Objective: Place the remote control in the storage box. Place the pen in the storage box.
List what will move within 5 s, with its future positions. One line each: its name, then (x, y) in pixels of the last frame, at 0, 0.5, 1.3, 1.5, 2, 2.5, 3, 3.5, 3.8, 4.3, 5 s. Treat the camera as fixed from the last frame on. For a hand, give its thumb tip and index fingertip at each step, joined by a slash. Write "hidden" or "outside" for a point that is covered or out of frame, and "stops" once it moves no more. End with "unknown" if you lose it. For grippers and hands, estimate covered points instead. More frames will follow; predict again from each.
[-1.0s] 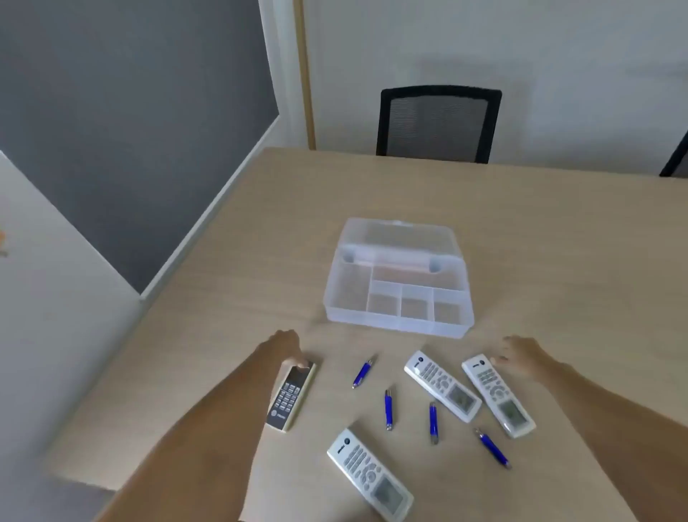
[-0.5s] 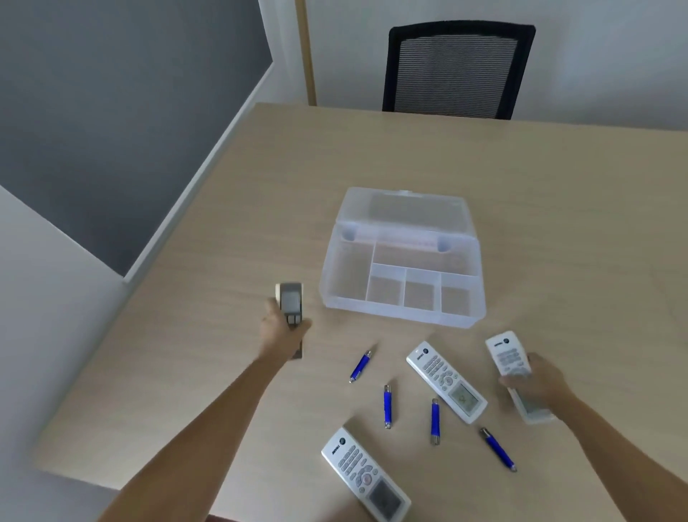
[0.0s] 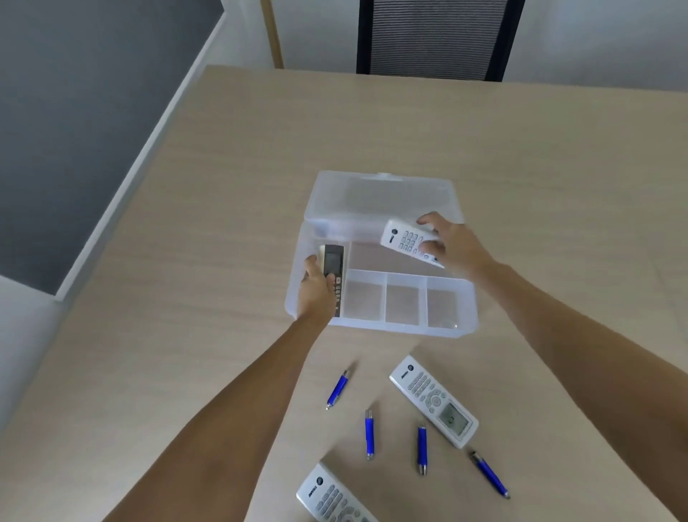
white remote control: (419, 243) (385, 264) (393, 268) (393, 268) (393, 268) hidden hidden hidden hidden hidden hidden
white remote control: (342, 506) (342, 506) (350, 509) (342, 507) (387, 263) (386, 264) hidden hidden hidden hidden hidden
white remote control: (433, 400) (433, 400) (430, 399) (429, 396) (495, 313) (478, 257) (387, 258) stops
blue pen: (339, 389) (339, 389) (339, 389) (339, 389) (339, 389) (339, 389) (339, 389) (339, 389) (340, 384) (349, 404) (342, 315)
blue pen: (370, 435) (370, 435) (370, 435) (370, 435) (370, 435) (370, 435) (370, 435) (370, 435) (370, 435) (355, 403) (349, 320)
blue pen: (423, 449) (423, 449) (423, 449) (423, 449) (423, 449) (423, 449) (423, 449) (423, 449) (423, 449) (423, 449) (440, 311)
blue pen: (489, 474) (489, 474) (489, 474) (489, 474) (489, 474) (489, 474) (489, 474) (489, 474) (481, 465) (468, 451) (445, 303)
left hand: (327, 274)/(318, 262) (324, 288)/(316, 285) outside/(357, 491) outside/(343, 488) (415, 269)/(403, 235) (396, 256)/(402, 255) (296, 279)/(291, 250) (320, 336)/(309, 326) (330, 396)/(334, 375) (352, 413)/(346, 404) (351, 323)/(351, 320)
right hand: (425, 243)/(420, 225) (385, 262)/(379, 258) (430, 420)/(447, 398) (428, 421)/(441, 389) (503, 322)/(499, 310) (483, 262)/(482, 252) (399, 253)/(388, 253) (455, 335)/(454, 323) (477, 457)/(490, 455) (461, 461)/(472, 469) (450, 297)/(461, 306)

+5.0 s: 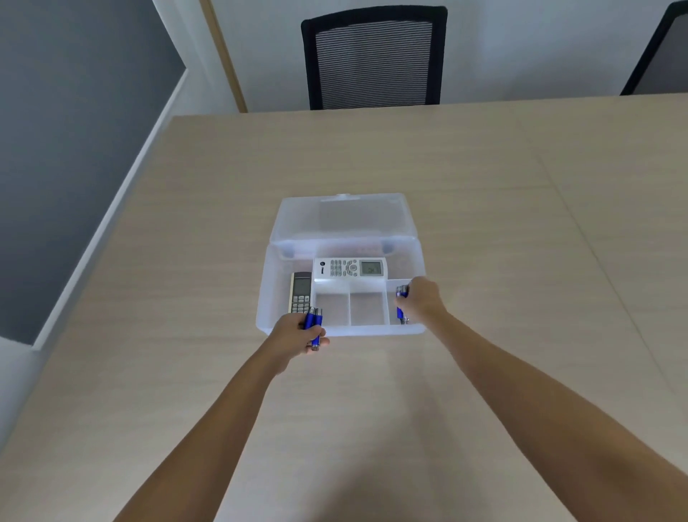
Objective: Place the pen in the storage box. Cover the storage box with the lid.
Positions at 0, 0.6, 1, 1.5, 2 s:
blue pen: (308, 324) (365, 310) (400, 301) (392, 309) (392, 309)
blue pen: (317, 328) (372, 314) (406, 305) (397, 307) (397, 307)
translucent storage box lid: (343, 217) (343, 217) (342, 216) (343, 190) (344, 264)
left hand: (317, 330)/(319, 328) (404, 308)/(412, 305) (399, 305)/(409, 292) (320, 326)/(261, 296) (226, 284)/(257, 289)
right hand: (406, 295)/(413, 300) (428, 222)/(431, 225) (406, 234)/(411, 228) (396, 194)/(411, 197) (415, 282)/(428, 270)

